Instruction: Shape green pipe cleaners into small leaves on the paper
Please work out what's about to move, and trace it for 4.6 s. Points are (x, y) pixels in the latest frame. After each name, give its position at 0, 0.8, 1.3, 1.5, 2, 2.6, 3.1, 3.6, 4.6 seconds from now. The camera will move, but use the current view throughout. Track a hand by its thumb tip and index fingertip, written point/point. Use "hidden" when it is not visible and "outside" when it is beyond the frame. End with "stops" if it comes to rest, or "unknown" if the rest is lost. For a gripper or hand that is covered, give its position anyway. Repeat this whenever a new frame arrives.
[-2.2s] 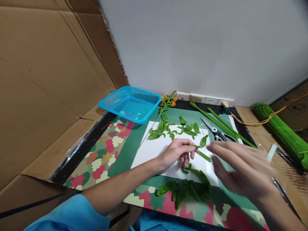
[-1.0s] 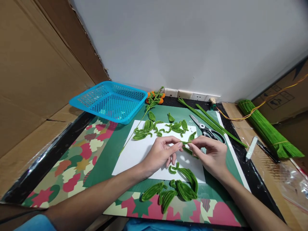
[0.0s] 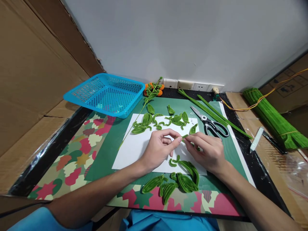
left hand: (184, 138)/(182, 140) (183, 135)/(181, 137) (181, 131)/(178, 134) (181, 130)/(178, 132) (183, 132)/(179, 133) (184, 133)/(178, 137) (181, 134)/(177, 136) (182, 134)/(176, 138) (183, 136)/(178, 139)
right hand: (188, 140)/(186, 143) (187, 140)/(185, 142) (187, 138)/(184, 141) (186, 136)/(185, 137) (187, 135)/(185, 136) (188, 138)/(184, 138) (187, 142)/(182, 140) (183, 143)/(181, 140) (188, 140)/(186, 141)

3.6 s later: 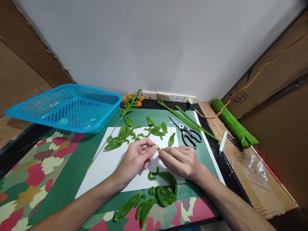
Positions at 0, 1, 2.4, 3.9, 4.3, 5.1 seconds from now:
right hand: (163, 157)/(160, 154) (167, 153)/(164, 155) (163, 153)/(162, 155) (170, 151)/(164, 151) (164, 151)/(162, 152) (163, 147)/(161, 151)

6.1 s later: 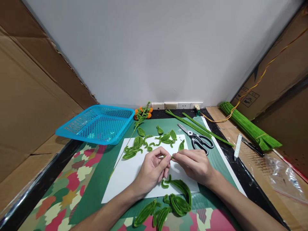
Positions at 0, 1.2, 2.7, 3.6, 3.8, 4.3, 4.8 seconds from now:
left hand: (173, 157)/(169, 162) (175, 161)/(173, 166) (168, 169)/(168, 173) (169, 165)/(168, 172) (169, 169)/(171, 174) (174, 164)/(172, 172) (176, 164)/(170, 170)
right hand: (178, 158)/(173, 159) (181, 161)/(176, 163) (167, 160)/(172, 168) (168, 163)/(173, 165) (169, 165)/(175, 167) (173, 161)/(177, 168) (175, 165)/(177, 171)

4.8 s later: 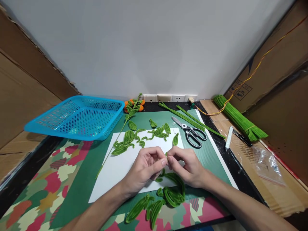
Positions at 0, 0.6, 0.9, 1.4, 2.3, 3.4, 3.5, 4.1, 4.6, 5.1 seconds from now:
left hand: (169, 160)/(163, 166) (164, 163)/(164, 173) (165, 165)/(165, 175) (168, 155)/(166, 160) (166, 157)/(163, 165) (165, 157)/(163, 163) (165, 157)/(163, 165) (164, 154)/(164, 158) (165, 156)/(165, 162) (167, 155)/(168, 158)
right hand: (169, 160)/(171, 166) (164, 158)/(171, 167) (163, 159)/(171, 169) (172, 148)/(175, 159) (166, 157)/(172, 167) (168, 157)/(172, 166) (167, 158)/(173, 168) (167, 154)/(171, 164) (167, 156)/(170, 163) (172, 150)/(174, 158)

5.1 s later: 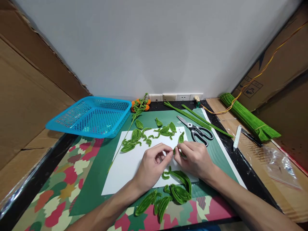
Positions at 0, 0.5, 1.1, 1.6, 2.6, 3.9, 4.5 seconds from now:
left hand: (173, 153)/(173, 155) (172, 152)/(172, 152) (169, 152)/(172, 153) (169, 154)/(170, 156) (169, 154)/(168, 156) (175, 154)/(176, 146) (171, 147)/(171, 144)
right hand: (177, 147)/(180, 155) (175, 151)/(171, 152) (174, 151)/(170, 151) (173, 155)/(170, 155) (173, 155)/(169, 154) (179, 151)/(175, 151) (176, 149)/(172, 148)

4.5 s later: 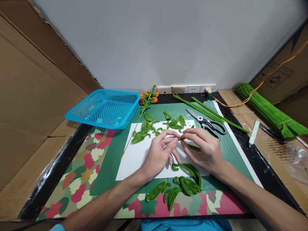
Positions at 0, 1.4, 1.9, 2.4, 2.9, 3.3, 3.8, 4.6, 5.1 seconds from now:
short green pipe cleaner piece: (182, 140) (181, 144) (181, 144) (180, 145) (180, 145) (179, 146) (183, 140) (182, 143) (181, 143)
left hand: (181, 138)/(180, 136) (180, 146)/(179, 148) (182, 145)/(179, 148) (182, 146)/(178, 151) (183, 145)/(177, 151) (183, 146)/(177, 152) (185, 143)/(180, 148) (183, 143)/(183, 142) (182, 142)/(182, 142)
right hand: (186, 141)/(181, 139) (185, 145)/(181, 147) (185, 146)/(181, 147) (184, 146)/(183, 150) (184, 146)/(182, 148) (184, 147)/(182, 152) (187, 141)/(184, 142) (186, 143)/(181, 141) (187, 142)/(181, 143)

